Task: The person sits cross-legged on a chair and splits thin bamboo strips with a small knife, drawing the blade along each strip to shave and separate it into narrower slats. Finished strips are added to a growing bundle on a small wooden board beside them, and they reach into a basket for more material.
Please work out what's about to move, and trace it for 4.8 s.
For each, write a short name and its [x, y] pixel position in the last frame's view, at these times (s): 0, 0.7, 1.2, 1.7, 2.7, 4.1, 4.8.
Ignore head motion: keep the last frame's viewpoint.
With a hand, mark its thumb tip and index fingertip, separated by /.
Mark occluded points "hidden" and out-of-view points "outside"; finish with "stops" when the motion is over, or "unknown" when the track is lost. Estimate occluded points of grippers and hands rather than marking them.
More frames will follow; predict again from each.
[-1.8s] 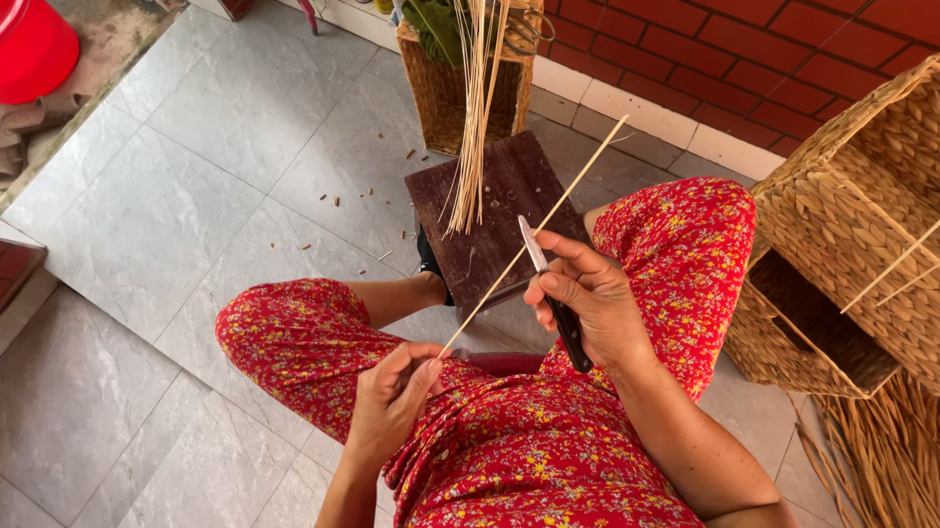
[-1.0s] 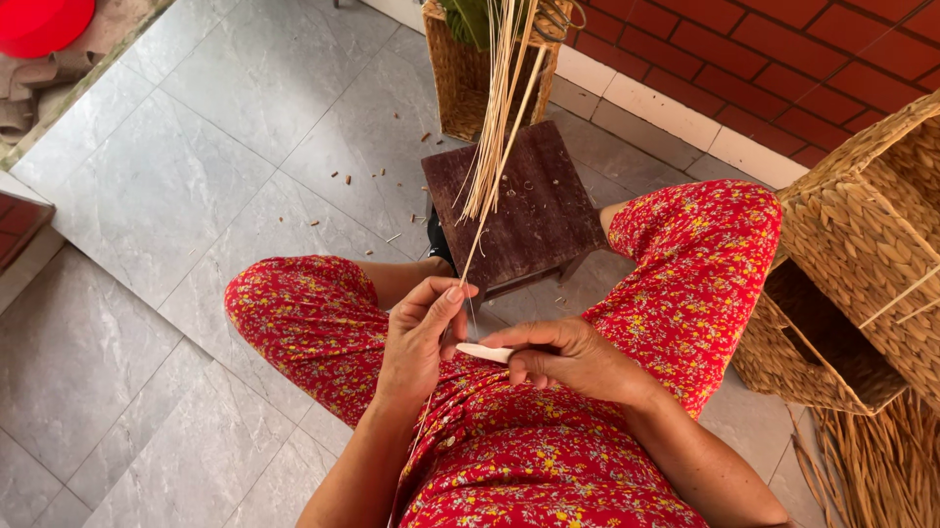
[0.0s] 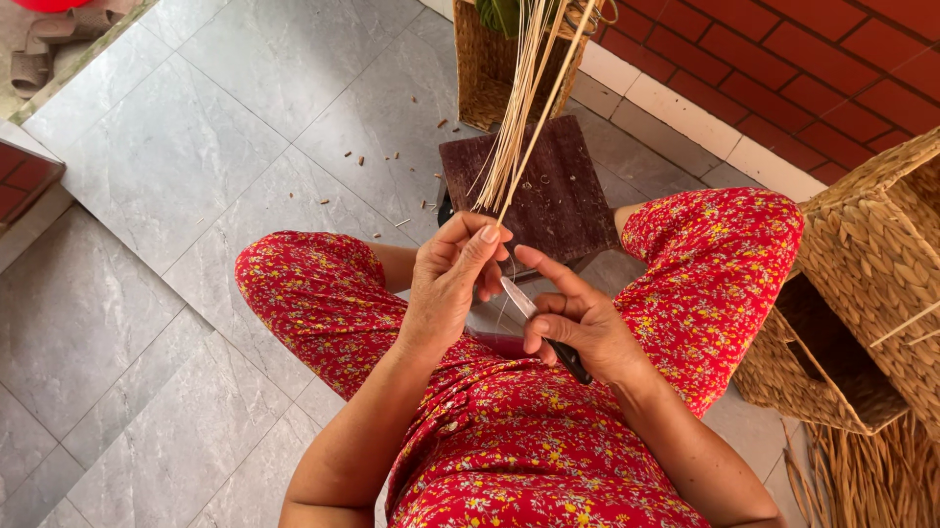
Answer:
small black-handled knife: [545, 329] [523, 367] [596, 305] [627, 277] [586, 298] [575, 300] [528, 326]
thin bamboo strip: [507, 205] [456, 195] [522, 237] [552, 279] [527, 278] [514, 287] [507, 233]
left hand: [486, 230]/[503, 238] [453, 193]/[468, 207] [480, 279]/[490, 288] [497, 326]/[496, 320] [494, 314]/[505, 317] [514, 287]/[526, 282] [497, 226]/[508, 233]
right hand: [535, 322]/[522, 257] [537, 378]/[495, 357] [583, 297]/[580, 232] [615, 261]/[612, 214] [576, 290]/[568, 251] [568, 286]/[560, 242] [535, 343]/[507, 312]

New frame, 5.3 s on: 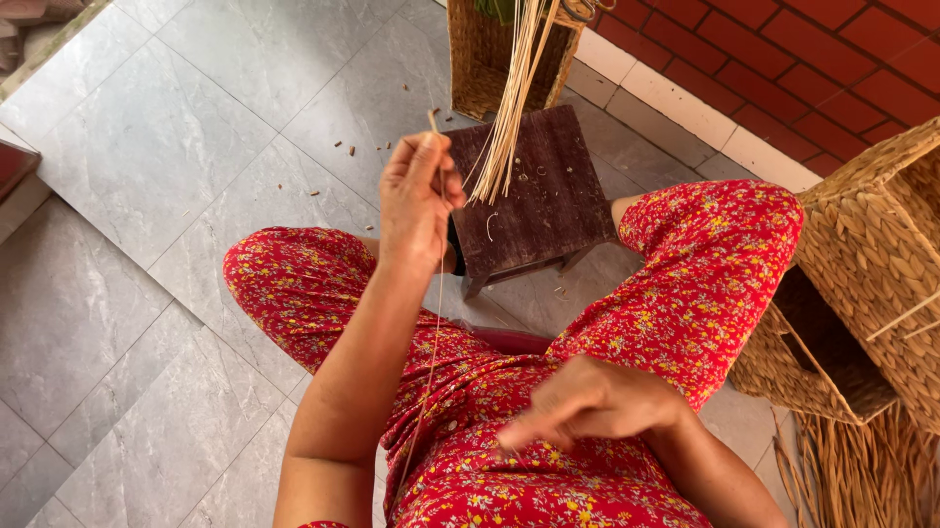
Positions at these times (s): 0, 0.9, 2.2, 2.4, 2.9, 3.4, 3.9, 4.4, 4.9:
small black-handled knife: [563, 303] [626, 254] [591, 297] [623, 272] [637, 262] [607, 291] [639, 262] [749, 236] [568, 290]
thin bamboo strip: [439, 305] [459, 302] [532, 276] [558, 268] [553, 269] [545, 249] [558, 266] [548, 256] [551, 250]
left hand: [434, 139]/[445, 150] [491, 292]/[492, 280] [517, 292]/[522, 290] [511, 305]/[518, 301] [497, 305]/[498, 307] [496, 290]/[501, 292] [509, 298]/[509, 298] [484, 303]/[484, 303] [511, 287]/[509, 273]
right hand: [553, 432]/[511, 437] [621, 237]/[615, 187] [583, 285]/[570, 240] [612, 254]/[604, 222] [630, 245]/[617, 223] [600, 281]/[590, 235] [633, 244]/[617, 221] [755, 213]/[750, 182] [551, 277]/[532, 251]

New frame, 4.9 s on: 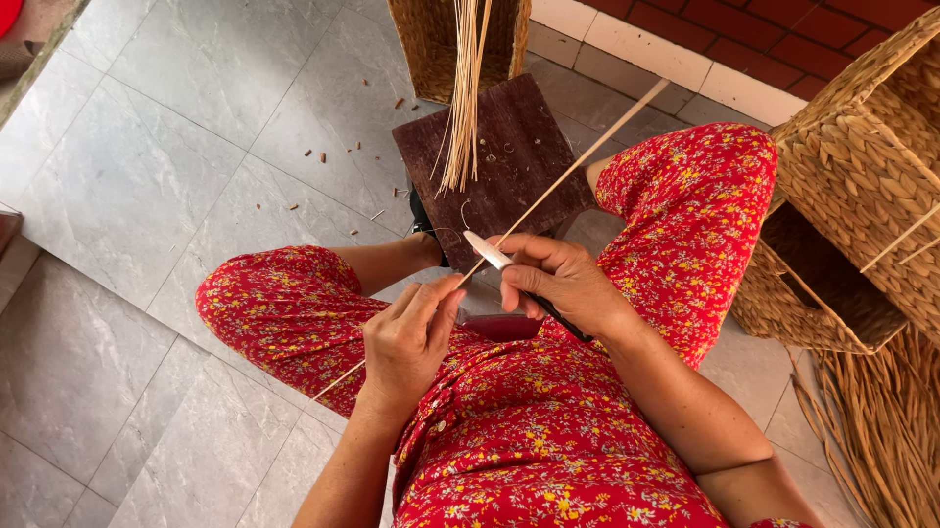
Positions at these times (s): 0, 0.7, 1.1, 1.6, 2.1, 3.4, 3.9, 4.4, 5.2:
small black-handled knife: [524, 282] [526, 276] [560, 258] [692, 192] [541, 269] [557, 262] [662, 209] [503, 336] [502, 270]
thin bamboo strip: [496, 245] [507, 243] [498, 258] [480, 271] [493, 265] [485, 268] [436, 264] [204, 232] [486, 219]
left hand: [458, 292]/[453, 278] [450, 310]/[461, 310] [441, 318]/[450, 317] [405, 330]/[415, 328] [438, 318]/[447, 319] [422, 322]/[432, 325] [384, 324]/[401, 322] [231, 242]/[216, 220] [379, 292]/[374, 274]
right hand: [504, 271]/[482, 247] [512, 270]/[491, 248] [550, 237]/[531, 216] [688, 168]/[678, 131] [525, 267]/[506, 237] [540, 246]/[522, 227] [663, 184]/[653, 155] [493, 337]/[462, 307] [489, 252]/[473, 223]

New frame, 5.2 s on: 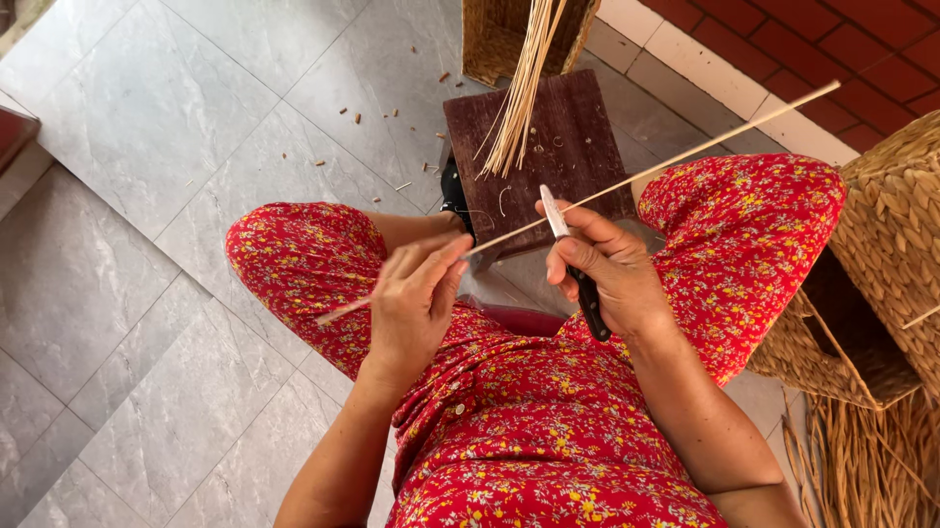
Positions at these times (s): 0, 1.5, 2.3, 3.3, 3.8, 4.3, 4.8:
small black-handled knife: [573, 261] [624, 261] [704, 231] [663, 240] [695, 213] [612, 259] [683, 216]
thin bamboo strip: [576, 205] [542, 261] [523, 279] [516, 251] [506, 272] [535, 239] [505, 262]
left hand: [457, 260]/[455, 240] [450, 325]/[452, 314] [424, 333]/[431, 318] [435, 308]/[439, 300] [411, 322]/[416, 311] [440, 308]/[444, 300] [415, 317]/[417, 307]
right hand: [565, 240]/[550, 208] [621, 241]/[605, 213] [701, 205]/[684, 180] [657, 218]/[647, 170] [701, 187]/[686, 163] [603, 242]/[588, 202] [687, 186]/[674, 158]

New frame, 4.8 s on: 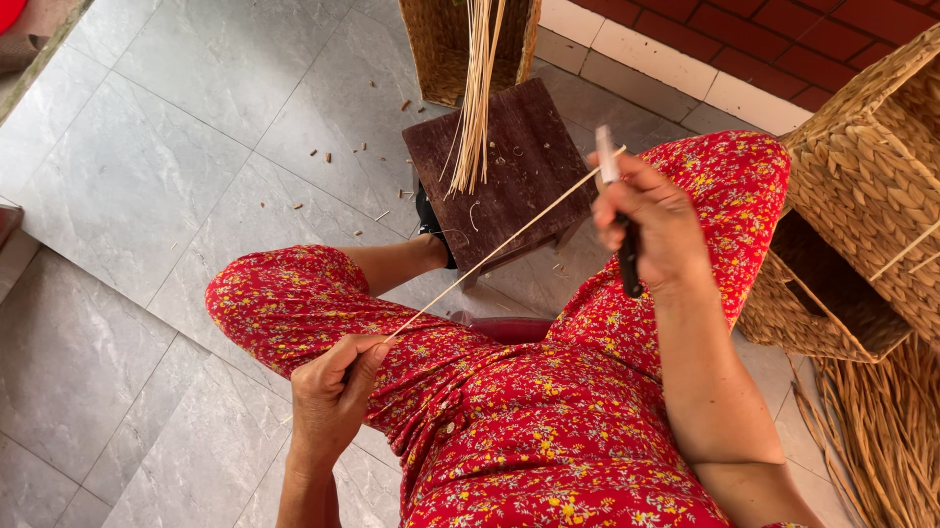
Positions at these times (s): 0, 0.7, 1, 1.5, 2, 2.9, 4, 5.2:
small black-handled knife: [620, 211] [535, 275] [506, 286] [549, 257] [625, 213] [551, 250] [540, 267] [530, 274]
thin bamboo strip: [458, 282] [484, 250] [487, 229] [481, 256] [453, 286] [492, 246] [488, 253] [512, 230]
left hand: [380, 348]/[382, 338] [420, 325]/[412, 307] [416, 317]/[418, 313] [398, 346]/[402, 345] [367, 353]/[372, 349] [411, 329]/[414, 330] [420, 332]/[424, 329] [427, 321]/[430, 321]
right hand: [617, 183]/[601, 158] [514, 257]/[490, 231] [487, 274]/[464, 250] [536, 239]/[519, 212] [617, 189]/[606, 164] [534, 232]/[516, 211] [524, 249]/[506, 229] [512, 260]/[491, 239]

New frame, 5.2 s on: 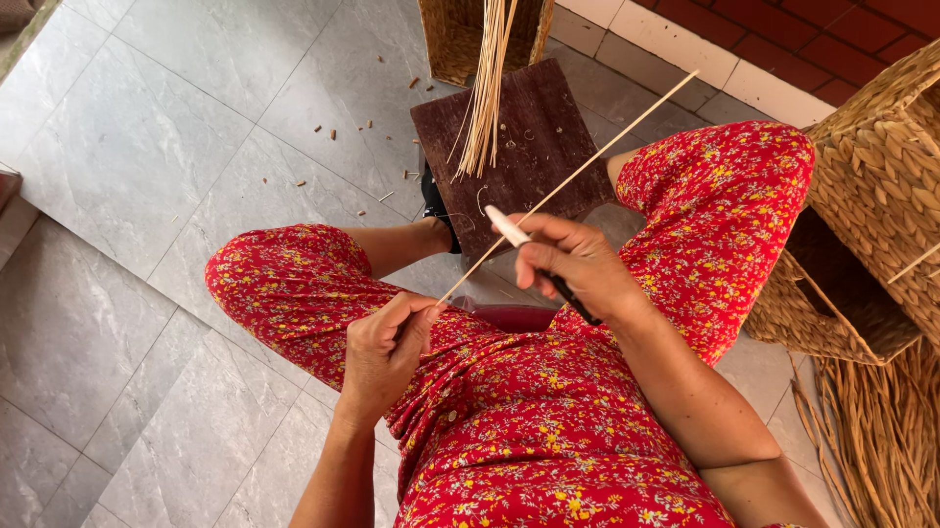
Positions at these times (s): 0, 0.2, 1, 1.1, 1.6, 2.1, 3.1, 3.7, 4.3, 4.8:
small black-handled knife: [542, 264] [576, 241] [512, 283] [517, 281] [627, 207] [526, 281] [591, 230] [559, 269] [538, 248] [602, 185]
thin bamboo strip: [526, 217] [511, 240] [541, 193] [533, 202] [513, 216] [500, 233] [498, 254] [502, 221] [394, 158] [574, 60]
left hand: [435, 308]/[437, 308] [419, 320]/[424, 318] [447, 299]/[449, 301] [445, 302]/[448, 304] [426, 311]/[431, 313] [444, 294]/[437, 279] [410, 325]/[413, 333] [430, 310]/[437, 318] [403, 220]/[409, 214] [579, 136]/[582, 130]
right hand: [525, 249]/[503, 225] [564, 222]/[544, 202] [495, 279]/[471, 253] [497, 275]/[474, 251] [623, 181]/[604, 146] [505, 265]/[483, 244] [581, 208]/[560, 191] [547, 257]/[529, 220] [509, 247]/[493, 221] [574, 181]/[571, 180]

